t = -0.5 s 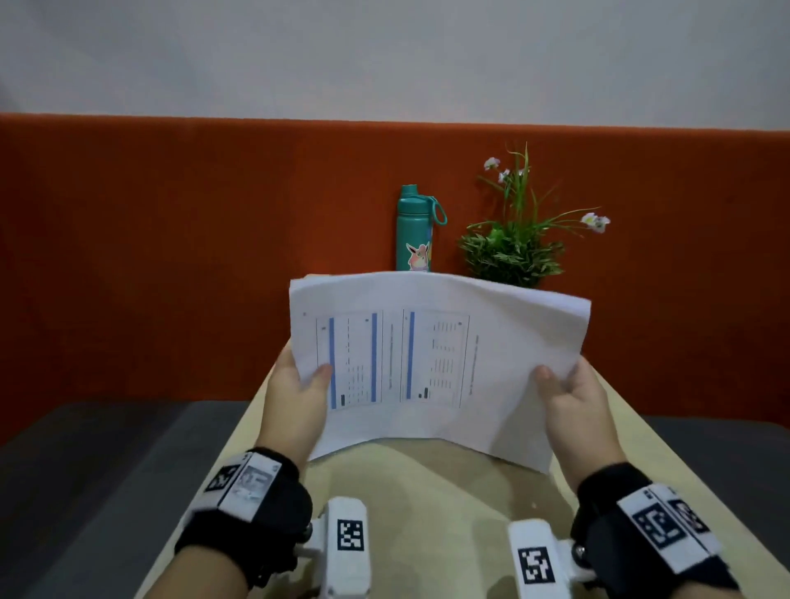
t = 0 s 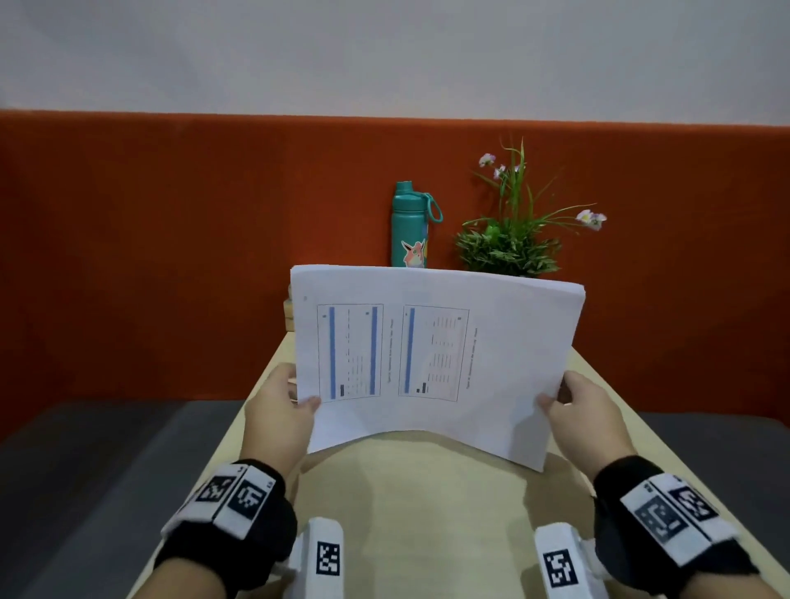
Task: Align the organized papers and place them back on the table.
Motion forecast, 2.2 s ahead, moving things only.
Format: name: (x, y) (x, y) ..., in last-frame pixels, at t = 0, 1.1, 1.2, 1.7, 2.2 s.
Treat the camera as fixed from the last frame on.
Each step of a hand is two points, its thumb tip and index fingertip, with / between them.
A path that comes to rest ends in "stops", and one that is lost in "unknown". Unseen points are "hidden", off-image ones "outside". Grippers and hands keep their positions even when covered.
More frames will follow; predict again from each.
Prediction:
stack of printed white papers: (434, 357) (431, 411) stops
left hand: (313, 395)/(310, 376) (331, 448)/(323, 434) (331, 437)/(326, 428) (397, 446)/(392, 416) (384, 462)/(391, 440)
right hand: (544, 395)/(536, 387) (539, 421)/(545, 423) (541, 410)/(541, 415) (449, 441)/(464, 420) (439, 448)/(448, 421)

